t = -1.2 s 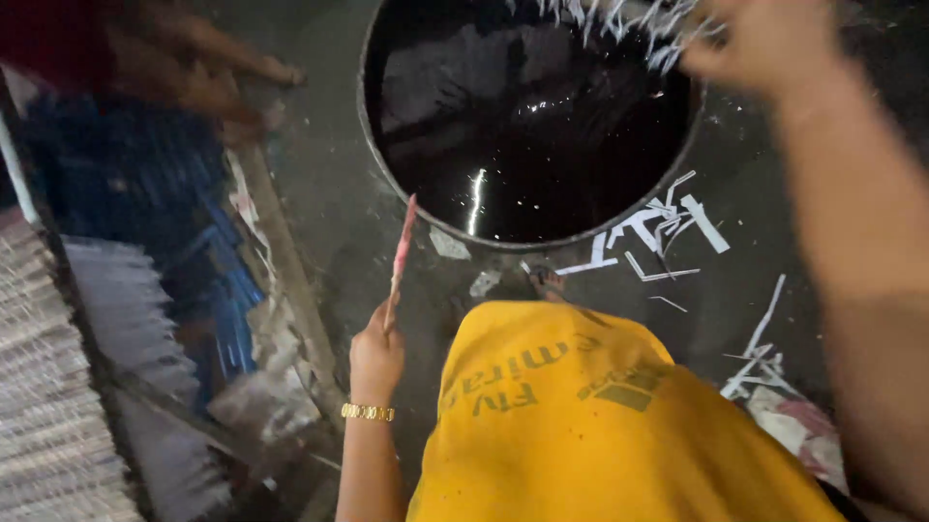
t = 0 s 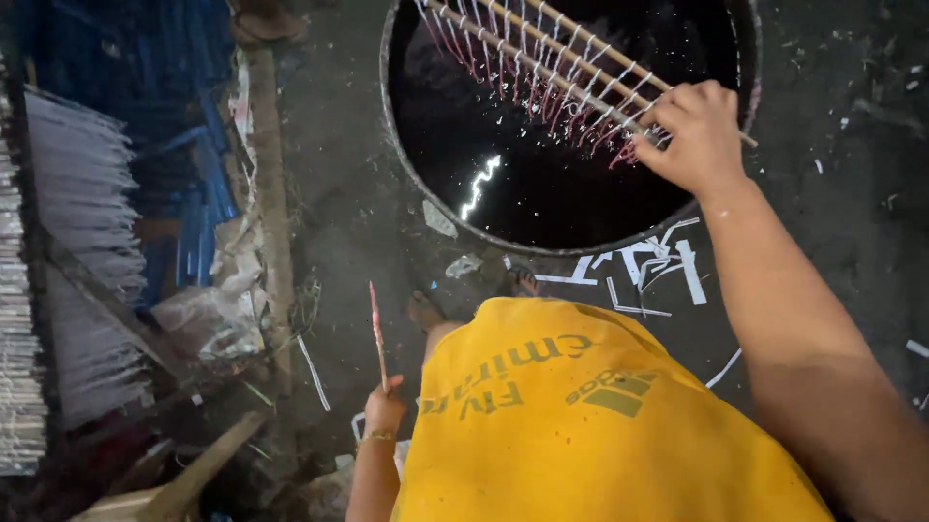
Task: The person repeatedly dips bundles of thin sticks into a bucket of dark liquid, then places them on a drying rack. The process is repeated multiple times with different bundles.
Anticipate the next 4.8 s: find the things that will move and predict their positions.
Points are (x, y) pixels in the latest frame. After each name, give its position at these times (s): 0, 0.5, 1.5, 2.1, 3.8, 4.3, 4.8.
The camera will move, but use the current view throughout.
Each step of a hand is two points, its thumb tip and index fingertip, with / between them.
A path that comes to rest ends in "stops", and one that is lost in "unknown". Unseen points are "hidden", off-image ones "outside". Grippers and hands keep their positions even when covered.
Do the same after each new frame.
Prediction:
bundle of wooden rods with hanging wicks: (559, 65) (544, 77) (540, 77) (544, 78) outside outside outside
red-tipped wooden stick: (377, 336) (380, 349) (381, 355) (377, 354) (475, 177) (575, 69) (529, 157)
left hand: (393, 406)/(401, 378) (395, 408)/(404, 394) (399, 413)/(409, 401) (397, 417)/(408, 399) (410, 255)/(431, 245) (497, 150)/(511, 126) (463, 201)/(466, 202)
right hand: (636, 137)/(645, 125) (624, 150)/(632, 139) (614, 154)/(621, 144) (614, 155)/(626, 149) (784, 66)/(795, 38) unknown

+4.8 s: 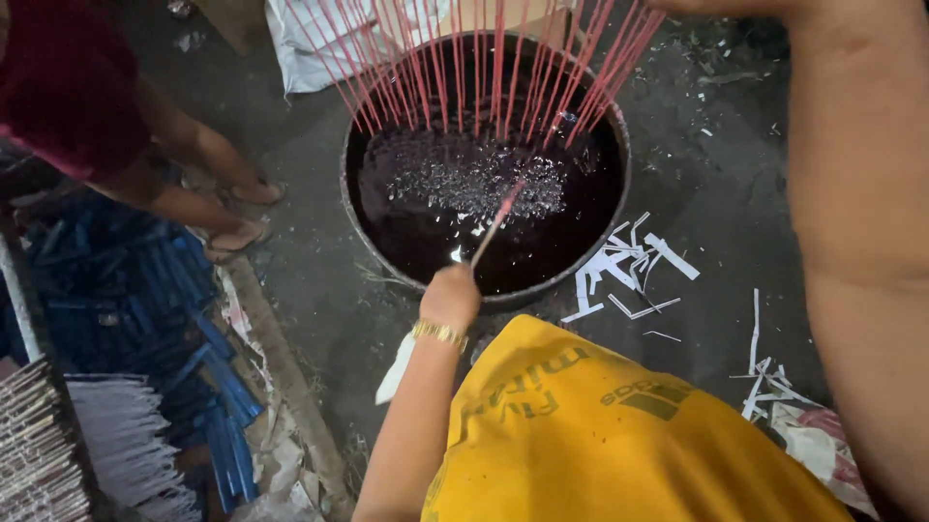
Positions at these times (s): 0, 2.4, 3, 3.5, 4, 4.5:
bundle of wooden rods with hanging wicks: (479, 61) (497, 73) (510, 109) (511, 110) (518, 104) (522, 110)
red-tipped wooden stick: (496, 222) (471, 249) (498, 129) (531, 131) (465, 144) (340, 377)
left hand: (465, 278)/(467, 278) (425, 318)/(434, 306) (443, 245)/(443, 206) (472, 246)/(470, 204) (425, 266)/(425, 236) (362, 444)/(363, 428)
right hand: (756, 60)/(776, 45) (664, 72)/(665, 43) (648, 139)/(652, 111) (655, 142)/(659, 113) (661, 125)/(671, 96) (656, 120)/(665, 97)

